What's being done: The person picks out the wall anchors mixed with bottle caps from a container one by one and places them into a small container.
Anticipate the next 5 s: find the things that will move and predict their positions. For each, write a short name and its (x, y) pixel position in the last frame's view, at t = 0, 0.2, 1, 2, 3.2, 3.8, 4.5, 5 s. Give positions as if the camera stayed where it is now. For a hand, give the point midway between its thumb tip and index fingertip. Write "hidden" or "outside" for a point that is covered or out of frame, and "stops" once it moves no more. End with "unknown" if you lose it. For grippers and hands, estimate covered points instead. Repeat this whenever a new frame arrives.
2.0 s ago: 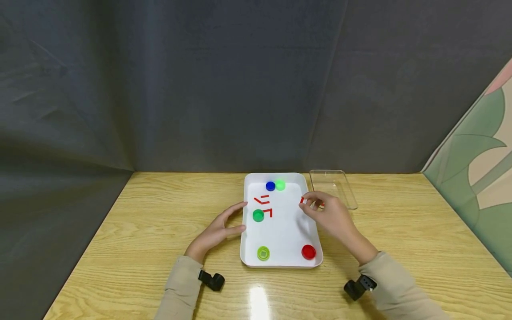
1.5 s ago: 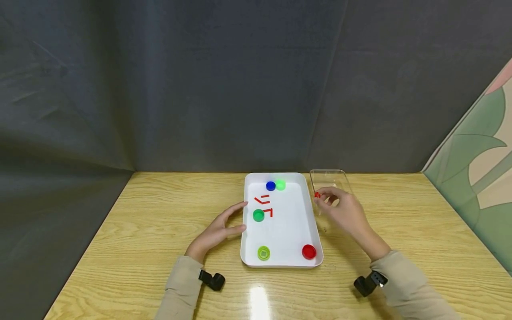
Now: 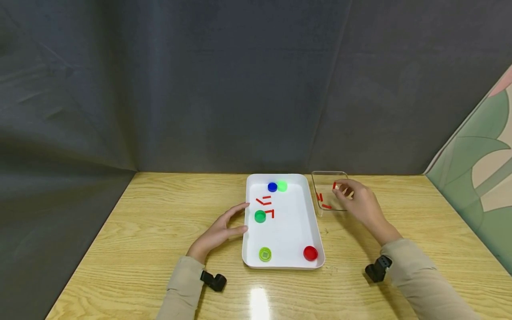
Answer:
red wall anchor: (334, 185) (334, 185) (324, 200) stops
right hand: (340, 186) (340, 186) (332, 186) (301, 194) (280, 210) (277, 214) stops

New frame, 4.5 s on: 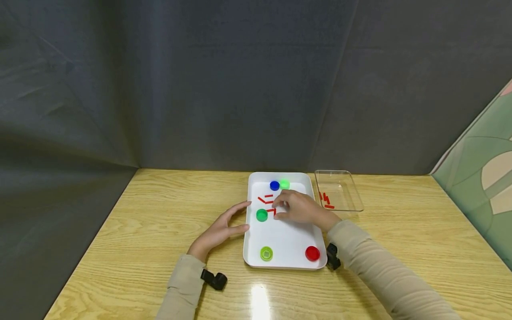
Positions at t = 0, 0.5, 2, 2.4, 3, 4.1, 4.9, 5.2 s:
red wall anchor: (275, 212) (276, 211) (285, 204) (293, 199) (305, 195) (331, 190) (333, 191) (337, 192)
right hand: (280, 214) (280, 213) (291, 206) (298, 201) (311, 198) (337, 191) stops

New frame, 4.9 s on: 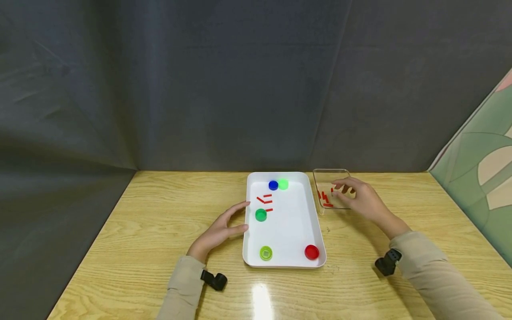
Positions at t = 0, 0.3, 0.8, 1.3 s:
red wall anchor: (332, 189) (336, 191) (342, 193) hidden
right hand: (338, 189) (338, 189) (334, 189) (323, 189)

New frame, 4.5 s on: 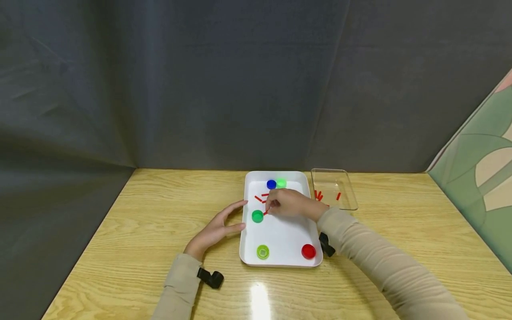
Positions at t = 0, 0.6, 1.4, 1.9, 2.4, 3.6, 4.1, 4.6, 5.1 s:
red wall anchor: (266, 212) (267, 211) (274, 208) (286, 205) (301, 202) (327, 195) (330, 191) (328, 196) (328, 196)
right hand: (275, 212) (276, 211) (283, 210) (296, 207) (310, 205) (335, 197) (339, 194) stops

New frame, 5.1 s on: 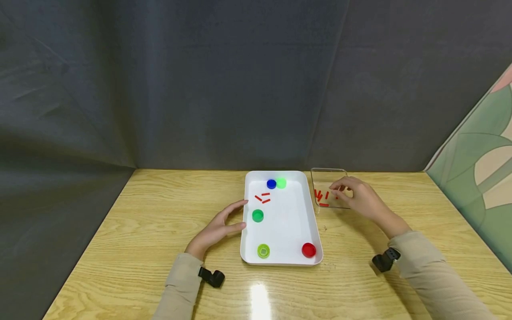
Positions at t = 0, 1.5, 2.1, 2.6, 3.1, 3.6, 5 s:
right hand: (337, 192) (299, 190) (284, 193) (277, 195) (273, 201) stops

